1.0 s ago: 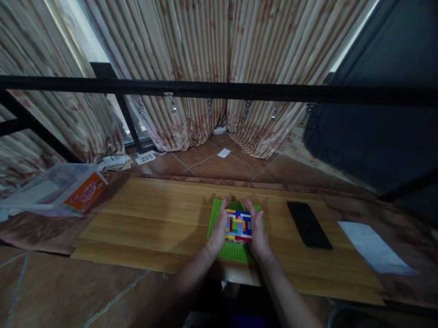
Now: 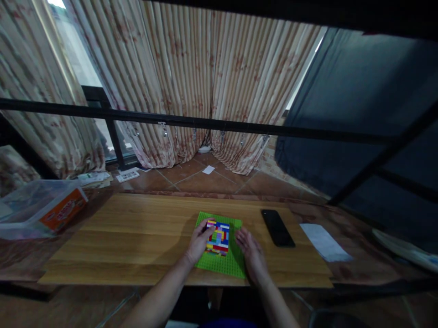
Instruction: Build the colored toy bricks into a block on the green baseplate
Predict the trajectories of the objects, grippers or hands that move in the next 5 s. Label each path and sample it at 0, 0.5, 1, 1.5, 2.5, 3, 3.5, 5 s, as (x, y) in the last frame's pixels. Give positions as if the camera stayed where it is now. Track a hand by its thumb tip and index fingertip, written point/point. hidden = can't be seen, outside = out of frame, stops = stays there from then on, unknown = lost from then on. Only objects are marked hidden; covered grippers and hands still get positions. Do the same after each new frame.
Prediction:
black smartphone: (277, 228) (277, 228) (277, 228) (277, 228) (281, 227) (273, 231) (234, 233) (213, 253)
left hand: (216, 227)/(216, 222) (215, 229)/(214, 226) (207, 227)/(210, 225) (208, 224)/(207, 215) (232, 227)/(227, 216) (234, 224)/(230, 210) (222, 251)/(228, 242) (203, 252)/(226, 261)
right hand: (250, 235)/(241, 230) (243, 256)/(241, 248) (232, 265)/(231, 252) (250, 255)/(249, 245) (272, 237)/(290, 232) (285, 242)/(278, 241) (239, 254)/(250, 244) (224, 290)/(217, 276)

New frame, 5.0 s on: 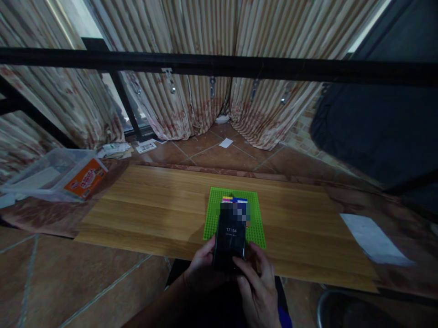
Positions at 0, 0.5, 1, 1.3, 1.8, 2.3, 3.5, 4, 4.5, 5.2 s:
left hand: (219, 235)/(244, 247) (219, 236)/(240, 243) (217, 235)/(241, 245) (218, 235)/(242, 242) (217, 235)/(243, 239) (218, 235)/(245, 238) (217, 237)/(240, 242) stops
right hand: (240, 274)/(234, 260) (251, 250)/(248, 231) (252, 253)/(246, 237) (249, 253)/(246, 237) (249, 252)/(247, 236) (240, 261)/(231, 250) (275, 234)/(275, 228) stops

